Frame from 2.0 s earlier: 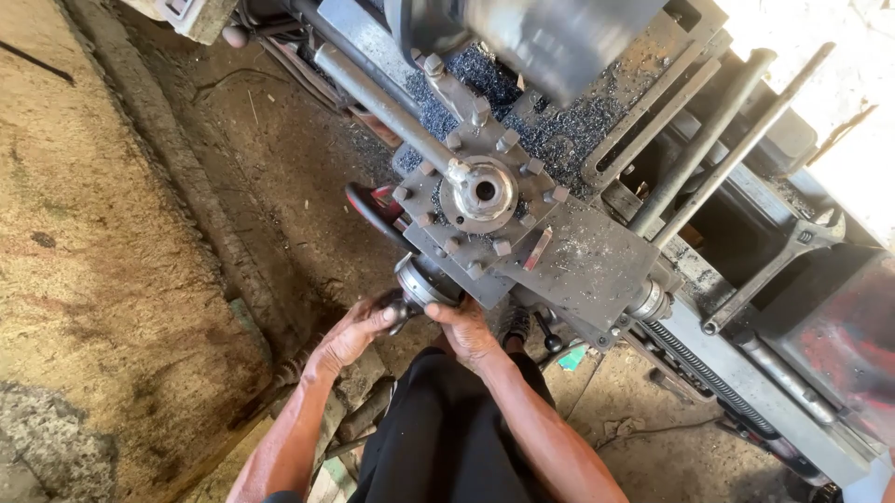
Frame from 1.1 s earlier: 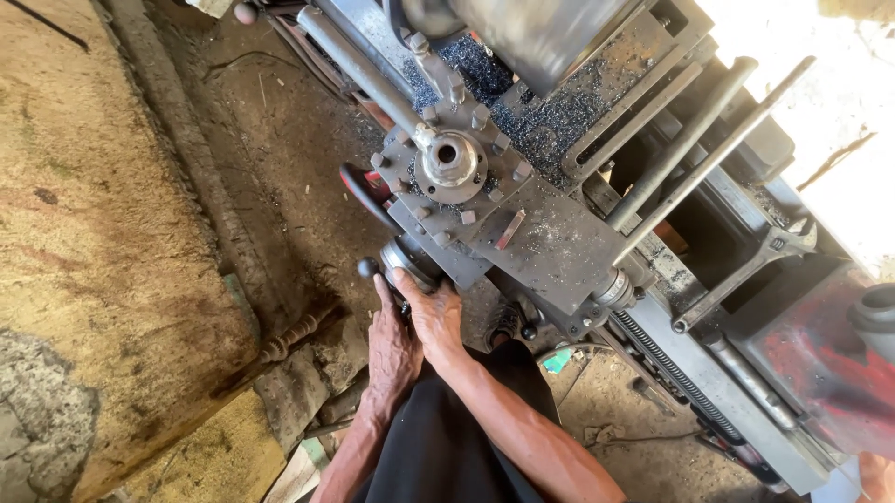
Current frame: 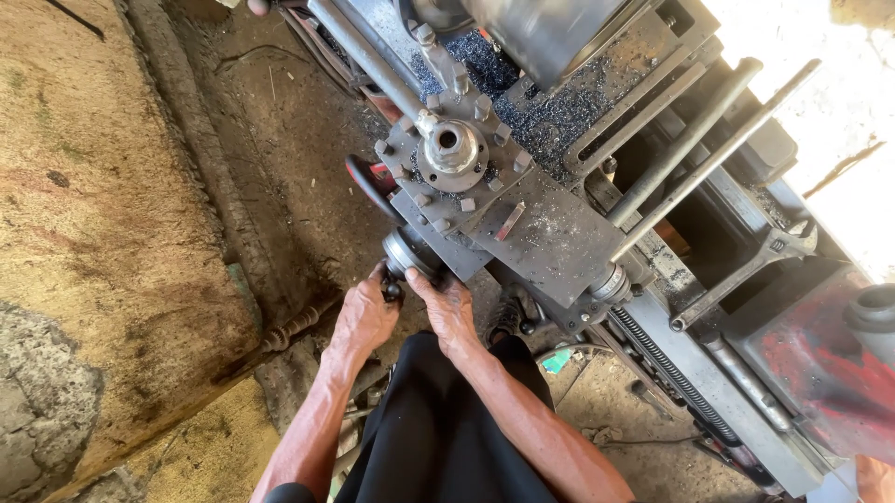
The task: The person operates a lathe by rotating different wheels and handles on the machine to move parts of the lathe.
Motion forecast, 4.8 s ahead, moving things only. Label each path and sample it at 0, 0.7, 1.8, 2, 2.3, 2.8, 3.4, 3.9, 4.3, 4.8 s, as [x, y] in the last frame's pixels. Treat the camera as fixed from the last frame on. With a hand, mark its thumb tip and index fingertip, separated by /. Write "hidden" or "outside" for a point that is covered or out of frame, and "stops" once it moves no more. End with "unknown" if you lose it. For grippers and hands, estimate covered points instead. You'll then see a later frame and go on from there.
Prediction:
silver dial wheel with ball crank handle: [403, 261] [399, 260] [405, 266] [412, 263] [409, 264] [422, 260] [408, 267] [410, 264] [418, 248] [407, 261]
left hand: [409, 295]/[389, 263] [355, 313]/[379, 304] [354, 276]/[378, 276] [370, 273]/[377, 275] [360, 269]/[365, 276] [394, 272]/[386, 271] [396, 286]/[392, 286] [412, 296]/[397, 274] [406, 280]/[407, 280] [407, 303]/[399, 313]
right hand: [404, 270]/[424, 264] [409, 274]/[423, 263] [494, 341]/[532, 300] [561, 323]/[612, 265] [590, 307]/[592, 295] [569, 285]/[601, 279] [517, 336]/[522, 341] [516, 322]/[528, 323] [519, 314]/[524, 302] [514, 318]/[528, 310]

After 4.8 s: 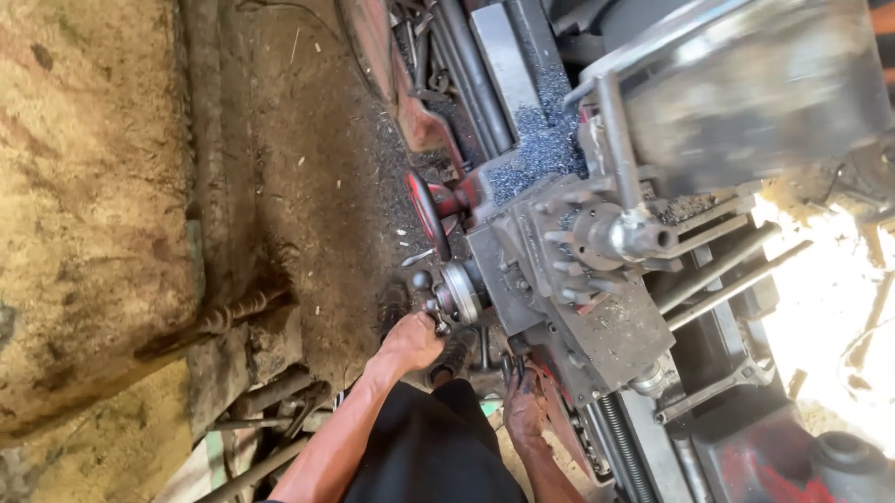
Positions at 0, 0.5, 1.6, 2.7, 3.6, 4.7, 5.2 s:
left hand: [442, 338]/[424, 344] [444, 345]/[430, 343] [437, 327]/[425, 329] [391, 305]/[398, 304] [407, 289]/[399, 296] [422, 199]/[420, 192] [430, 175]/[418, 188]
right hand: [513, 374]/[527, 369] [518, 401]/[511, 370] [512, 374]/[522, 379] [514, 376]/[522, 379] [516, 372]/[523, 375] [523, 391]/[519, 374] [511, 375]/[519, 370]

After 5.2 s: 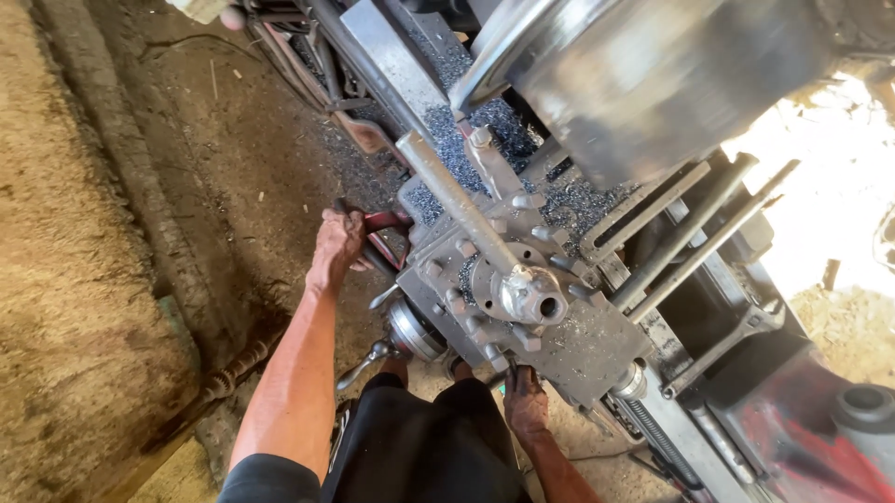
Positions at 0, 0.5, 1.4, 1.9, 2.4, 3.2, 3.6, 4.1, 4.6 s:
silver dial wheel with ball crank handle: [406, 335] [406, 335] [409, 332] [403, 331] [424, 329] [395, 331] [408, 330] [387, 332] [393, 333]
small silver compound slide handwheel: [631, 381] [631, 381] [640, 380] [645, 379] [646, 380] [667, 383] [658, 384] [642, 384] [653, 383]
left hand: [354, 208]/[349, 223] [371, 296]/[358, 298] [391, 351]/[354, 358] [385, 352]/[346, 360] [375, 364]/[372, 369] [341, 352]/[343, 360] [350, 324]/[343, 329] [355, 353]/[333, 365] [364, 351]/[344, 364]
right hand: [509, 375]/[516, 368] [503, 392]/[520, 374] [564, 401]/[605, 372] [594, 400]/[627, 358] [592, 407]/[613, 366] [630, 390]/[632, 363] [606, 406]/[614, 389] [582, 399]/[636, 354] [588, 407]/[617, 348]

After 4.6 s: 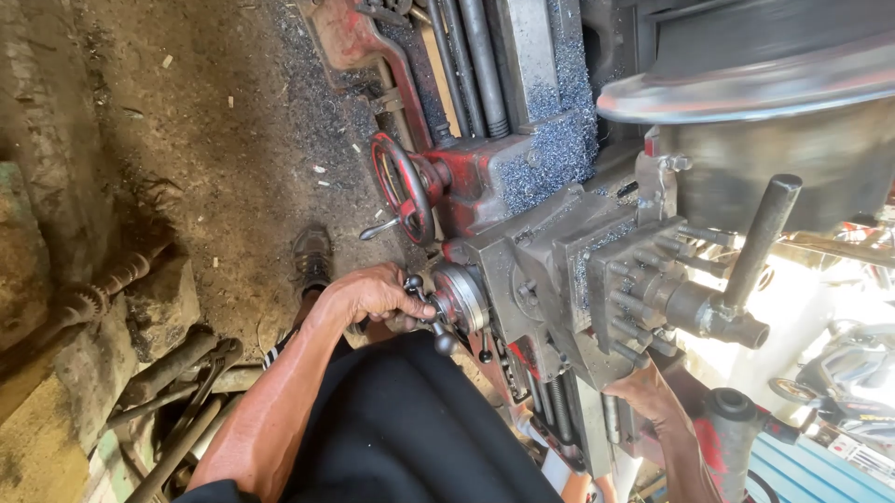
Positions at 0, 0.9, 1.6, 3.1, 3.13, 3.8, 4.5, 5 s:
silver dial wheel with ball crank handle: [453, 300] [451, 299] [451, 299] [454, 307] [455, 308] [454, 309] [458, 318] [454, 311]
small silver compound slide handwheel: [636, 376] [635, 374] [632, 372] [612, 349] [612, 349] [616, 361] stops
left hand: [437, 316]/[409, 324] [438, 318]/[409, 294] [434, 319]/[417, 316] [424, 329]/[427, 326] [424, 331]/[427, 327] [423, 335]/[426, 319] [427, 344]/[430, 322] [449, 325]/[432, 334]
right hand: [602, 390]/[623, 347] [606, 393]/[640, 394] [604, 390]/[641, 384] [597, 372]/[597, 363] [596, 371]/[597, 363] [598, 379]/[599, 372] stops

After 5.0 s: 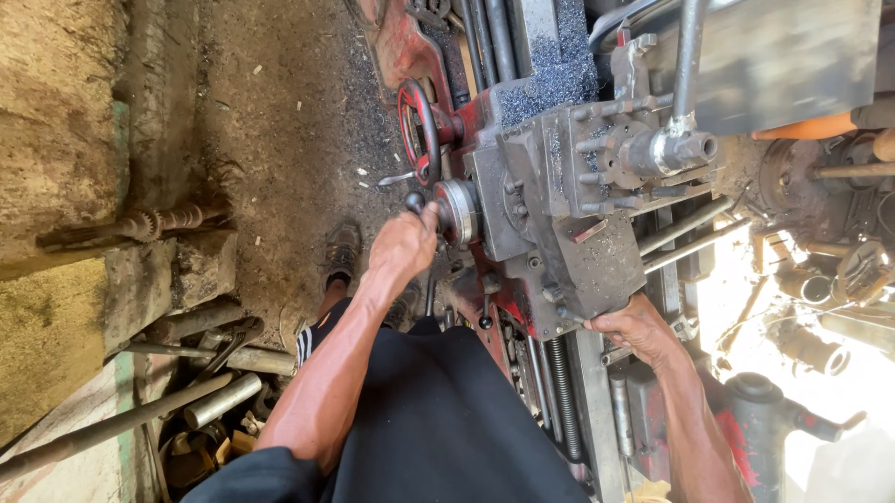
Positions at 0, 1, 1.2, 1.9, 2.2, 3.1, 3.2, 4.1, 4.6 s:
silver dial wheel with ball crank handle: [449, 214] [448, 216] [450, 215] [450, 217] [452, 218] [391, 209] [389, 208] [371, 220] [390, 221]
small silver compound slide handwheel: [618, 313] [619, 314] [621, 314] [620, 316] [622, 314] [592, 307] [589, 307] [579, 316] [578, 319]
left hand: [441, 217]/[427, 243] [426, 217]/[420, 231] [428, 221]/[419, 234] [430, 226]/[417, 236] [433, 229]/[419, 236] [383, 222]/[369, 206] [383, 223]/[369, 203] [368, 234]/[353, 230] [386, 236]/[366, 235]
right hand: [599, 335]/[599, 327] [599, 334]/[599, 324] [600, 336]/[597, 324] [600, 336]/[599, 325] [596, 332]/[599, 327] [570, 325]/[573, 331] [569, 324]/[571, 330] [577, 322]/[574, 324] [578, 324]/[573, 324]

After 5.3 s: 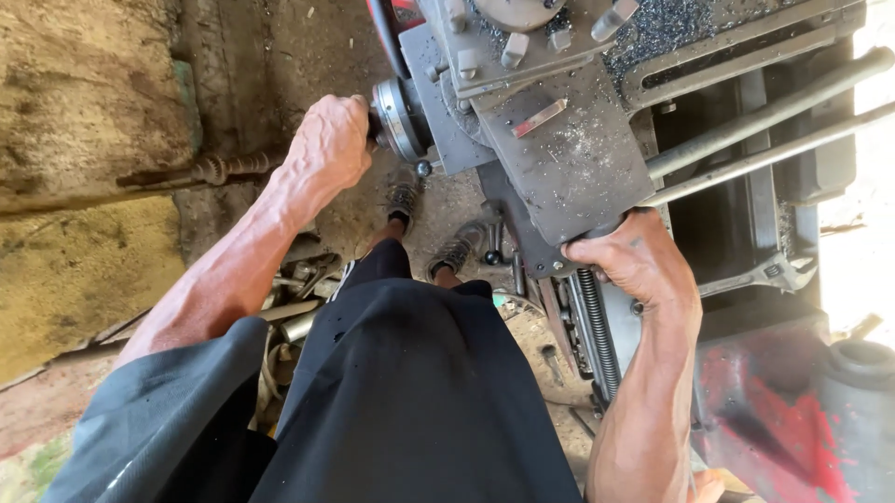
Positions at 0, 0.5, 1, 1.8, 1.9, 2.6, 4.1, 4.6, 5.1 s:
small silver compound slide handwheel: [606, 236] [601, 233] [603, 229] [597, 237] [600, 237] [606, 247] [606, 252] stops
left hand: [361, 148]/[355, 124] [360, 150]/[357, 128] [360, 149]/[359, 135] [381, 172]/[356, 148] [390, 175]/[353, 158] [357, 138]/[362, 113] [364, 149]/[339, 122] stops
right hand: [576, 255]/[581, 253] [570, 250]/[578, 252] [572, 247]/[581, 249] [568, 266]/[579, 261] [559, 272]/[578, 260] [546, 273]/[581, 274] [572, 279]/[593, 269] [576, 289]/[596, 267] [579, 289]/[598, 265]

